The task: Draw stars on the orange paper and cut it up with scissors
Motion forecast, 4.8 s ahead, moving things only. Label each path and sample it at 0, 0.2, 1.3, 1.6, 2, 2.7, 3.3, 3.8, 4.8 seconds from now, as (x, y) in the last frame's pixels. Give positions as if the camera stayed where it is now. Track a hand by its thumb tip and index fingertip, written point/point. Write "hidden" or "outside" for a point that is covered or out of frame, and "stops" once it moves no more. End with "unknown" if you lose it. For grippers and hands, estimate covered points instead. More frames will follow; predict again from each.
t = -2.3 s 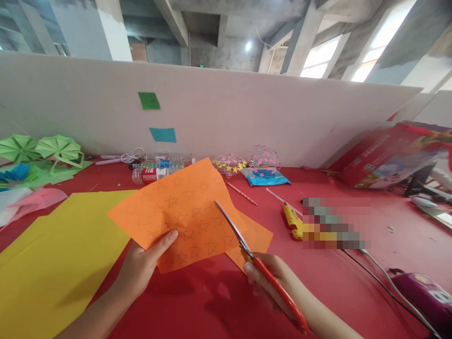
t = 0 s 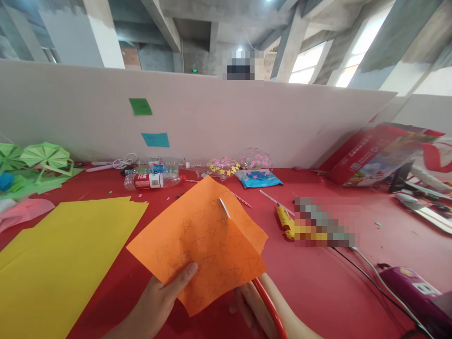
orange paper with drawn stars: (198, 245) (198, 244) (189, 237) (183, 238) (184, 244) (181, 240) (185, 248) (194, 247) (205, 255)
red-handled scissors: (256, 281) (256, 281) (252, 258) (253, 258) (253, 263) (252, 258) (253, 260) stops
left hand: (195, 258)/(197, 257) (195, 258)/(196, 255) (177, 243)/(179, 239) (175, 241)/(175, 236) (173, 245)/(171, 236) (169, 236)/(167, 233) (173, 239)/(174, 237) (182, 249)/(181, 245) (193, 261)/(193, 259)
right hand: (226, 274)/(236, 300) (223, 275)/(235, 300) (236, 254)/(250, 280) (234, 259)/(252, 281) (237, 268)/(255, 282) (235, 262)/(254, 280) (234, 262)/(256, 282) (236, 262)/(251, 288) unknown

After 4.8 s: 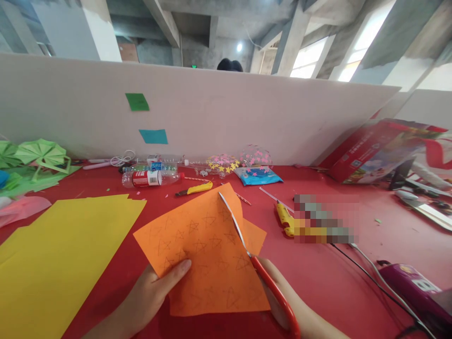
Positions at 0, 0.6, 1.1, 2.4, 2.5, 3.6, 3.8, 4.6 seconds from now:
orange paper with drawn stars: (203, 252) (206, 258) (199, 252) (210, 248) (202, 238) (168, 213) stops
red-handled scissors: (252, 260) (254, 261) hidden (275, 233) (273, 232) (249, 261) stops
left hand: (191, 259)/(191, 256) (193, 260)/(193, 259) (191, 253)/(194, 248) (205, 254)/(211, 252) (194, 241)/(193, 236) (158, 221)/(152, 212) stops

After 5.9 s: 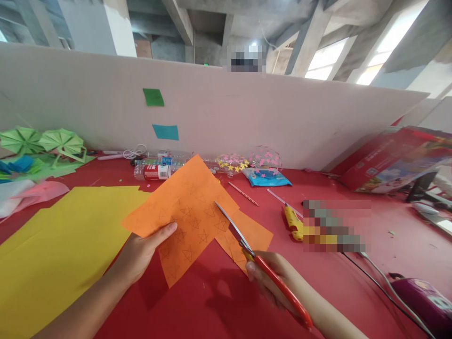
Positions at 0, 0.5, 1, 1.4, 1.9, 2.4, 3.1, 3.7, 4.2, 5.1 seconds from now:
orange paper with drawn stars: hidden (186, 217) (188, 221) (190, 224) (190, 226) (193, 233) (195, 238) (198, 244) (197, 241) (204, 248)

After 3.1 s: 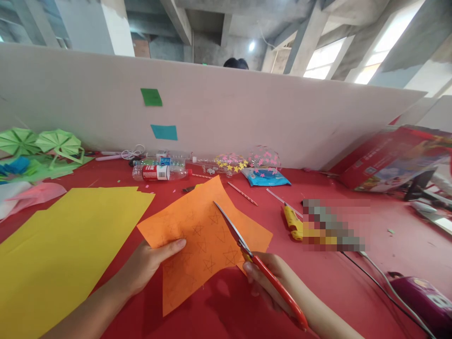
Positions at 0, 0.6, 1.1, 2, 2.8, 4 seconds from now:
orange paper with drawn stars: (194, 239) (197, 245) (197, 241) (203, 249) (208, 252) (207, 256)
red-handled scissors: (254, 259) (255, 259) (256, 257) (255, 259) (262, 273) (256, 261)
left hand: (185, 236)/(186, 227) (189, 242)/(190, 238) (182, 231)/(185, 229) (188, 236)/(191, 237) (196, 242)/(198, 240) (198, 247)/(198, 246)
right hand: (237, 262)/(253, 282) (238, 263)/(257, 282) (239, 261)/(259, 282) (239, 269)/(257, 286) (241, 278)/(250, 288) (248, 278)/(257, 283)

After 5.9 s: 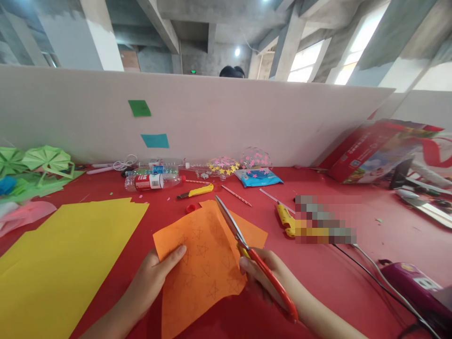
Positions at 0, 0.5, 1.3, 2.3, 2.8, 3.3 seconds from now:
orange paper with drawn stars: (198, 262) (207, 249) (205, 248) (167, 206) (168, 213) hidden
red-handled scissors: (251, 253) (258, 249) (264, 244) (249, 246) (249, 261) (248, 262)
left hand: (187, 242)/(189, 243) (203, 261)/(206, 261) (210, 269)/(223, 286) (165, 220)/(157, 211) (167, 226)/(162, 217) unknown
right hand: (233, 259)/(247, 277) (239, 260)/(251, 269) (243, 247)/(252, 259) (234, 260)/(256, 266) (234, 275)/(256, 278) (232, 275)/(256, 281)

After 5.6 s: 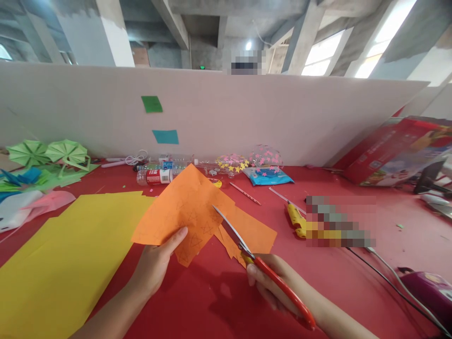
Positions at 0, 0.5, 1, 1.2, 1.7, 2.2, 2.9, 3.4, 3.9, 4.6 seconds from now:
orange paper with drawn stars: (185, 211) (185, 212) (188, 216) (190, 218) (189, 216) (187, 215) (186, 219) (186, 220) (194, 225) (191, 229)

